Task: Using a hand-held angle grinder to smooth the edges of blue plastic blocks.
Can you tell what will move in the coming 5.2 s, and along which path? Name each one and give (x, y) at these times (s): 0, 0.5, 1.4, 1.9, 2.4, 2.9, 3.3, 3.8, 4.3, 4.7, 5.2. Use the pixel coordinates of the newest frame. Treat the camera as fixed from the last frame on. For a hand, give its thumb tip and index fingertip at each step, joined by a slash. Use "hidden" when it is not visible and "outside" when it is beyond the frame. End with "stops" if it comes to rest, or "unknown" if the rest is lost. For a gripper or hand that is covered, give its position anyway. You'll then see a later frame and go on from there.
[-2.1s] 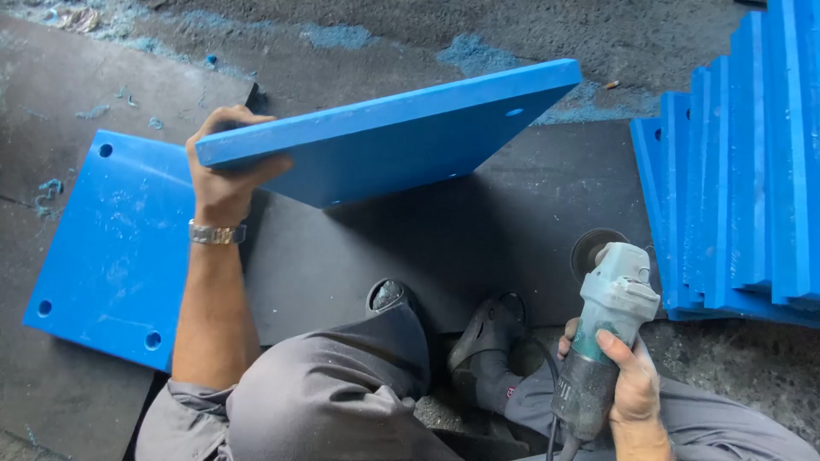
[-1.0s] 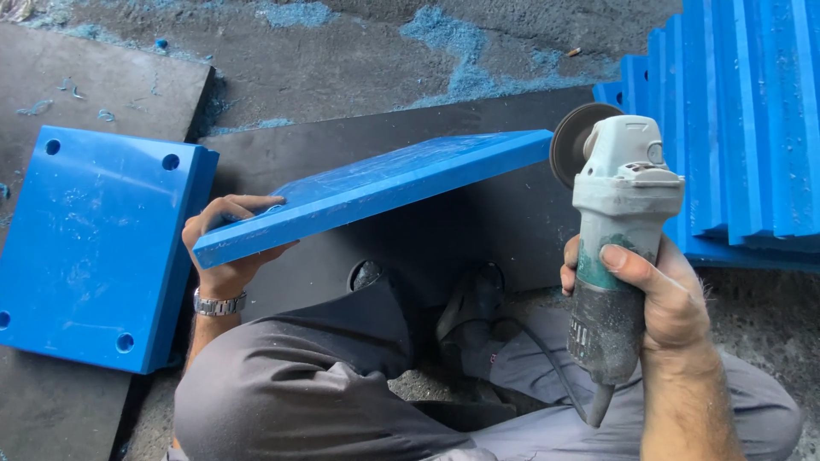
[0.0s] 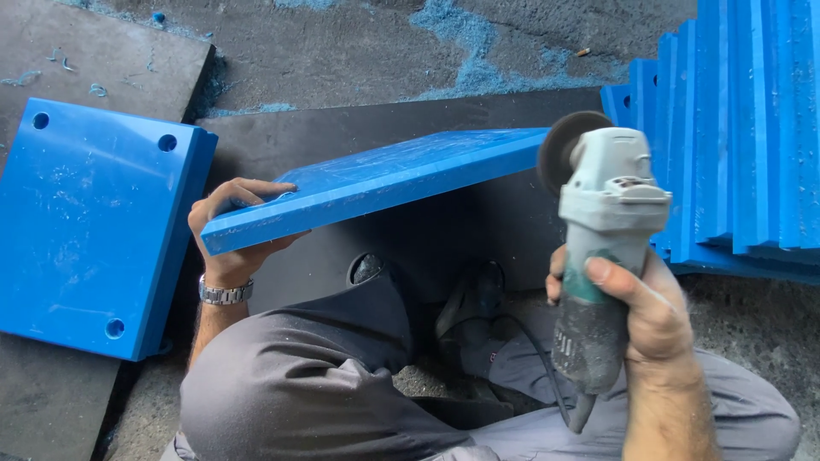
angle grinder: (602, 250) (574, 258) (523, 266) (504, 275) (370, 301) (325, 313) (359, 302) (312, 313) (319, 318) (299, 349) (476, 308)
blue plastic block: (384, 179) (392, 174) (389, 178) (387, 176) (401, 170) (388, 175) (335, 190) (383, 175) (387, 173) (391, 173) (403, 175)
left hand: (306, 223)/(274, 203) (304, 221)/(272, 200) (304, 227)/(269, 207) (299, 223)/(264, 203) (300, 220)/(268, 202) (296, 218)/(263, 201) (292, 219)/(260, 202) (291, 218)/(259, 196) (294, 221)/(264, 198) (299, 224)/(270, 202) (310, 229)/(278, 207)
right hand: (590, 268)/(566, 232) (555, 286)/(538, 255) (520, 276)/(510, 250) (497, 289)/(486, 258) (359, 337)/(370, 280) (321, 332)/(342, 288) (356, 318)/(369, 283) (311, 342)/(333, 286) (319, 351)/(341, 296) (298, 373)/(316, 328) (495, 303)/(479, 275)

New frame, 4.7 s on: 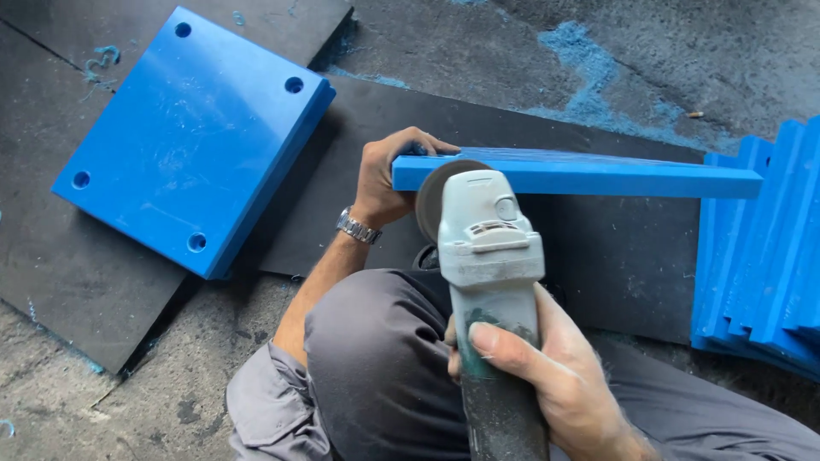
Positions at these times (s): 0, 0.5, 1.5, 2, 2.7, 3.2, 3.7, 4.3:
angle grinder: (493, 307) (648, 326) outside (695, 315) (647, 320) (652, 306) (640, 291) (640, 291)
blue plastic block: (577, 173) (574, 179) (598, 111) (596, 86) (588, 116) (607, 108) (636, 95) (415, 167)
left hand: (456, 191)/(439, 162) (460, 199)/(443, 168) (497, 97)/(486, 41) (644, 44)/outside (634, 71)/(621, 46) unknown
right hand: (484, 330)/(471, 294) (698, 330)/(651, 298) outside (693, 342)/(748, 326) (633, 332)/(683, 335) (635, 323)/(690, 324) (676, 222)/(678, 218) (499, 222)/(490, 244)

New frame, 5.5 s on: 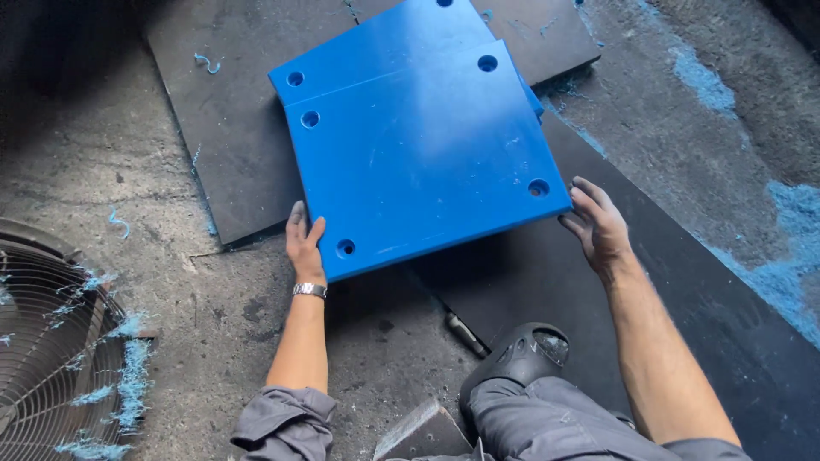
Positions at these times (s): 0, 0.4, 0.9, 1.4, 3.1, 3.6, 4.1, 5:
blue plastic block: (423, 156) (430, 129) (438, 81) (455, 76) (477, 110) stops
left hand: (322, 220)/(301, 203) (441, 222)/(468, 172) (456, 171)/(474, 110) (471, 183)/(474, 124) outside outside outside outside
right hand: (579, 196)/(579, 182) (543, 282)/(535, 280) (520, 303)/(522, 300) (544, 310)/(543, 307) unknown

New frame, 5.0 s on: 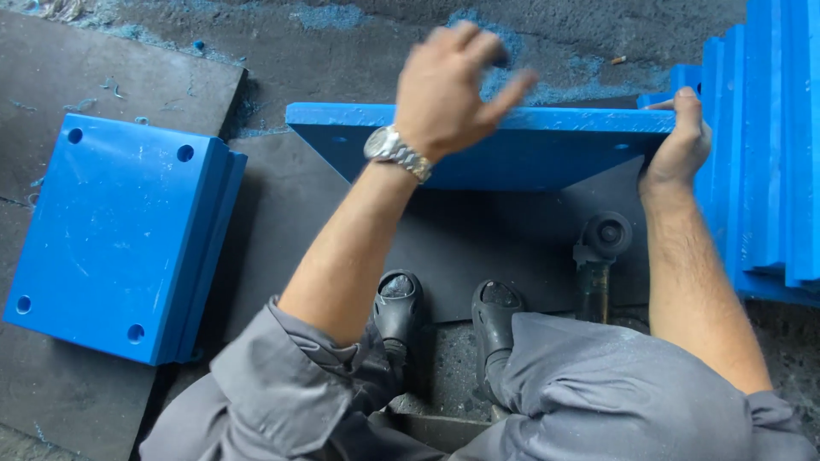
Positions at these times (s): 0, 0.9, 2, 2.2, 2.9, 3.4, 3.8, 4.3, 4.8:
angle grinder: (597, 262) (592, 265) outside outside (724, 284) (707, 281) (687, 286) (662, 287) (644, 281)
blue plastic block: (487, 147) (486, 163) (487, 164) (482, 162) (482, 178) stops
left hand: (512, 89)/(483, 64) (515, 181)/(492, 143) (513, 184)/(493, 143) (512, 186)/(488, 148) (502, 202)/(483, 164) (504, 205)/(484, 169) (504, 204)/(487, 166) (507, 202)/(489, 165) (505, 199)/(492, 158)
right hand: (690, 94)/(654, 112) (566, 283)/(614, 282) outside outside (699, 294)/(704, 265) (684, 298)/(689, 270) (664, 305)/(670, 277) (639, 310)/(651, 274) (614, 307)/(627, 271)

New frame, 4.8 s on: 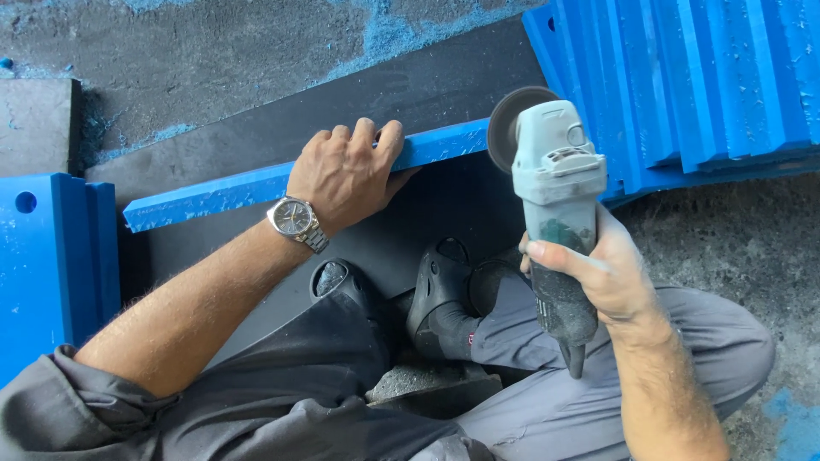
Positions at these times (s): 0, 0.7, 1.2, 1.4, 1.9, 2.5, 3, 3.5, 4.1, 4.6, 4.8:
angle grinder: (559, 214) (558, 218) (538, 223) (557, 215) (534, 217) (470, 226) (426, 243) (316, 263) (293, 263) (310, 258) (221, 273)
blue plastic block: (378, 156) (362, 166) (361, 157) (357, 155) (348, 157) stops
left hand: (412, 171)/(385, 131) (359, 192)/(319, 163) (318, 197)/(264, 165) (312, 194)/(256, 164) (263, 201)/(186, 184) (236, 204)/(173, 181) (237, 200)/(174, 181) (237, 202)/(179, 184) (231, 199)/(171, 182) (227, 203)/(168, 185) (220, 197)/(169, 184)
right hand: (537, 249)/(541, 209) (528, 252)/(529, 222) (504, 256)/(509, 222) (529, 237)/(534, 208) (501, 244)/(507, 210) (438, 265)/(449, 231) (396, 285)/(411, 243) (301, 302)/(320, 243) (272, 306)/(295, 251) (284, 301)/(308, 247) (202, 323)/(229, 261)

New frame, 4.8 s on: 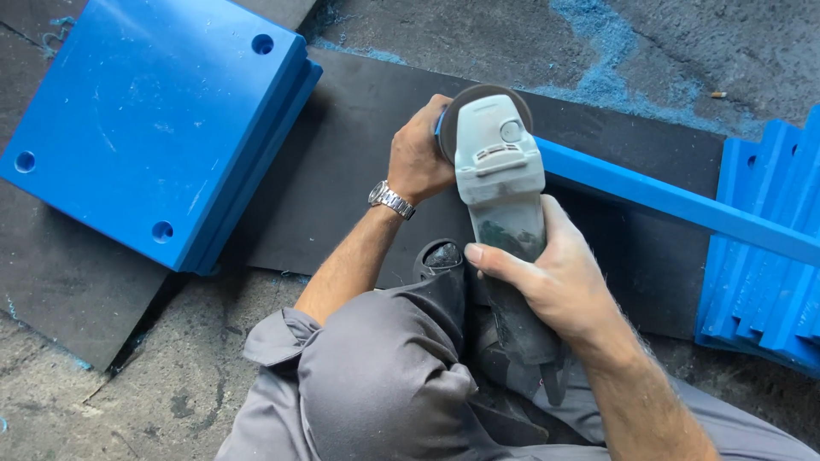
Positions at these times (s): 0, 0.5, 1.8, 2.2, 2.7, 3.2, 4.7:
angle grinder: (505, 220) (510, 225) (564, 269) (529, 241) (753, 354) outside (805, 425)
blue plastic block: (634, 187) (636, 190) (631, 193) (643, 200) (616, 200) (643, 187) outside
left hand: (482, 148)/(461, 114) (479, 151)/(460, 115) (489, 156)/(468, 121) (494, 154)/(476, 121) (502, 168)/(485, 128) (523, 154)/(553, 108) (801, 105)/(817, 71)
right hand: (477, 252)/(500, 212) (482, 251)/(502, 214) (546, 281)/(540, 259) (532, 256)/(518, 230) (772, 362)/(717, 336) outside (813, 427)/(781, 386)

